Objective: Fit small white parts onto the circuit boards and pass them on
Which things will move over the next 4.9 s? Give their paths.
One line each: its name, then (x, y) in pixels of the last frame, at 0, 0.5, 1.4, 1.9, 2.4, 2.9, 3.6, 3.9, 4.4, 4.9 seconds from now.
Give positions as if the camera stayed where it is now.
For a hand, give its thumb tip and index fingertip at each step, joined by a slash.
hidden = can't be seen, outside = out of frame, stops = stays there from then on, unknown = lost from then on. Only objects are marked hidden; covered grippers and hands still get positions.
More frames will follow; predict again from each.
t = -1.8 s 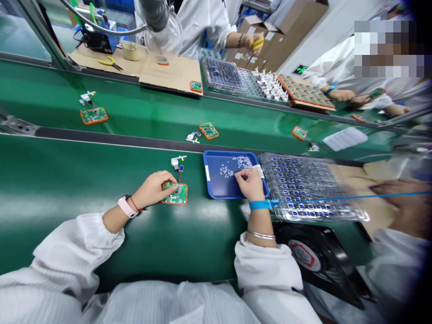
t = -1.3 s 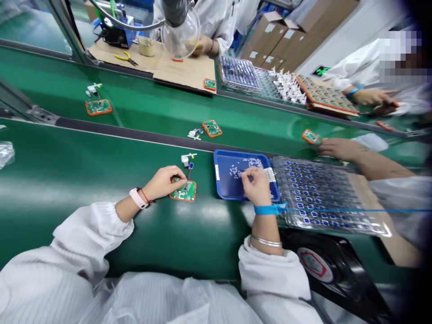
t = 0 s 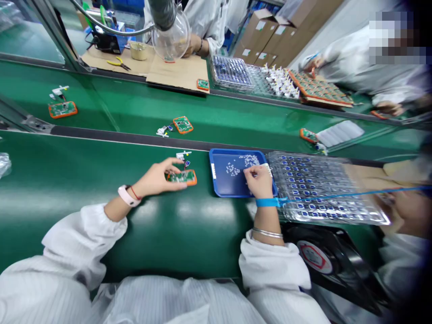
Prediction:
green circuit board in orange frame: (182, 178) (121, 118) (32, 112) (32, 112) (32, 112) (32, 112) (32, 112) (32, 112) (32, 112) hidden
green circuit board in orange frame: (183, 125) (183, 125) (184, 159) (181, 196) (181, 194) (183, 191) (180, 192) (180, 194) (180, 193) (188, 180)
left hand: (185, 185)/(184, 162) (127, 124)/(115, 110) (170, 155)/(167, 155) (185, 185)/(185, 186) (183, 183)/(183, 188) (181, 185)/(180, 184) (184, 181)/(182, 184) (185, 185)/(185, 186) (185, 190)/(182, 185) (186, 187)/(192, 182)
right hand: (246, 170)/(246, 174) (242, 171)/(241, 174) (220, 172)/(218, 175) (188, 184)/(187, 188) (187, 185)/(186, 190) (246, 169)/(246, 173) (212, 174)/(211, 178) (188, 184)/(188, 187) (189, 185)/(188, 189) (236, 169)/(237, 171)

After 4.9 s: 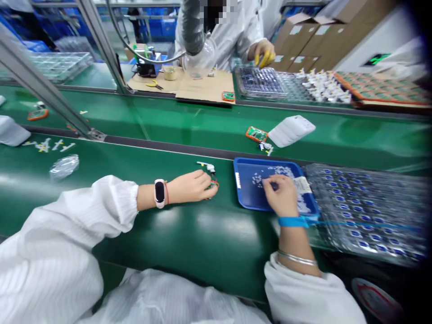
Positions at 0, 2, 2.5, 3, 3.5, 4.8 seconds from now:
green circuit board in orange frame: (211, 185) hidden hidden (145, 122) stops
green circuit board in orange frame: (257, 135) (226, 125) (220, 120) (241, 184) (217, 193) (211, 193)
left hand: (208, 193)/(214, 190) (222, 133)/(206, 136) (208, 127)/(198, 126) (218, 173)/(217, 175) (213, 196)/(212, 187) (209, 190)/(212, 186)
right hand: (263, 181)/(264, 184) (269, 183)/(264, 185) (272, 183)/(266, 183) (272, 181)/(267, 183) (222, 191)/(219, 194) (248, 184)/(243, 187)

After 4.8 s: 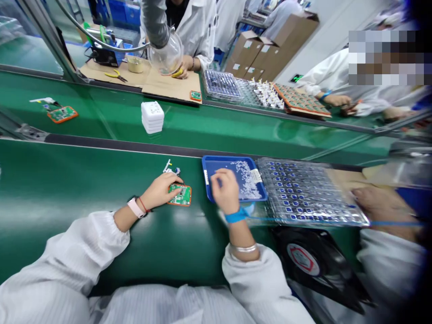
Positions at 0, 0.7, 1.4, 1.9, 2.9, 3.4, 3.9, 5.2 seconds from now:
green circuit board in orange frame: (180, 194) (181, 193) (175, 196) (188, 194) (147, 123) (48, 114) stops
green circuit board in orange frame: hidden hidden hidden hidden hidden (201, 112) (183, 163) (181, 196)
left hand: (181, 190)/(184, 185) (182, 189)/(185, 186) (183, 187)/(183, 191) (183, 204)/(186, 181) (161, 138)/(160, 130) (167, 143)/(165, 135) (185, 174)/(187, 154) (183, 188)/(183, 191)
right hand: (215, 180)/(212, 183) (229, 179)/(229, 183) (188, 188)/(186, 193) (226, 177)/(224, 180) (230, 177)/(230, 179) (232, 177)/(231, 180) (233, 177)/(231, 181) (188, 189)/(187, 194)

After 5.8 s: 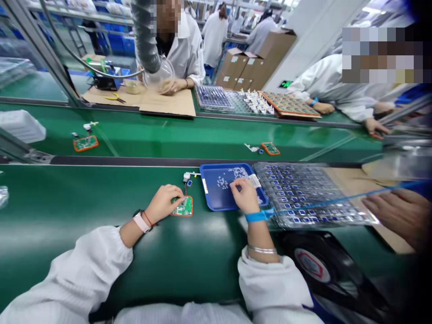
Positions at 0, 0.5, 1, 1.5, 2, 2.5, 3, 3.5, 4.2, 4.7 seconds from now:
green circuit board in orange frame: (182, 206) (184, 206) (183, 208) (182, 208) (182, 208) (180, 209) (185, 205) (176, 136) (101, 152) (101, 152)
left hand: (185, 199)/(185, 202) (185, 200)/(185, 201) (185, 199)/(186, 200) (184, 199)/(185, 201) (183, 201)/(184, 202) (181, 200)/(184, 204) (183, 217)/(185, 195) (173, 148)/(167, 136) (198, 148)/(194, 147) (194, 145)/(187, 144)
right hand: (231, 185)/(231, 188) (231, 188)/(231, 192) (189, 199)/(187, 204) (188, 199)/(187, 203) (188, 200)/(186, 203) (188, 200)/(187, 205) (229, 185)/(228, 189) (229, 186)/(226, 189) (231, 187)/(227, 192) (231, 188)/(228, 193)

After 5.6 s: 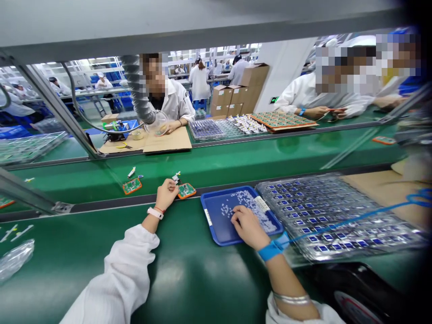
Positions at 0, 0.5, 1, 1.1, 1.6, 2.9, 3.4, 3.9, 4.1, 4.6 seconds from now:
green circuit board in orange frame: (186, 191) (173, 251) (169, 253) (170, 253) (170, 251) (168, 254) (197, 262) (204, 267) (204, 267) (189, 259)
left hand: (177, 187)/(176, 185) (180, 237)/(183, 232) (185, 239)/(186, 241) (185, 237)/(187, 241) (184, 236)/(185, 238) (187, 238)/(189, 240) (187, 242)/(184, 240) (188, 237)/(184, 237) (187, 236)/(185, 231) (190, 235)/(190, 237)
right hand: (234, 218)/(232, 224) (207, 227)/(207, 232) (188, 237)/(189, 242) (189, 236)/(189, 242) (192, 234)/(191, 239) (191, 237)/(190, 242) (188, 237)/(188, 241) (190, 236)/(191, 240) (190, 235)/(191, 240) (203, 235)/(204, 237)

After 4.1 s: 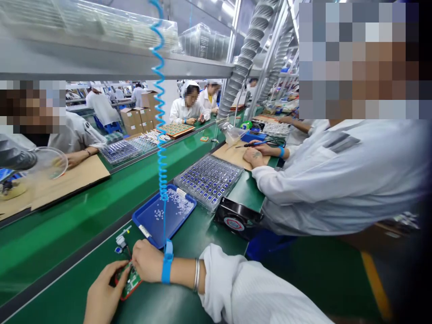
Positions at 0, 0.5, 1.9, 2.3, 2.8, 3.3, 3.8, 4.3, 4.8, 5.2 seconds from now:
green circuit board in orange frame: (128, 282) (90, 296) (64, 231) outside stops
left hand: (129, 268)/(127, 265) (130, 265)/(132, 267) (91, 230)/(77, 222) (99, 224)/(103, 236) (124, 237)/(125, 232) stops
right hand: (133, 264)/(136, 268) (144, 254)/(145, 254) (172, 209)/(176, 211) (173, 210)/(177, 211) (180, 204)/(178, 200) (185, 201)/(183, 204) (182, 199)/(181, 202) (174, 208)/(172, 212) (169, 205)/(165, 207) (172, 207)/(167, 210)

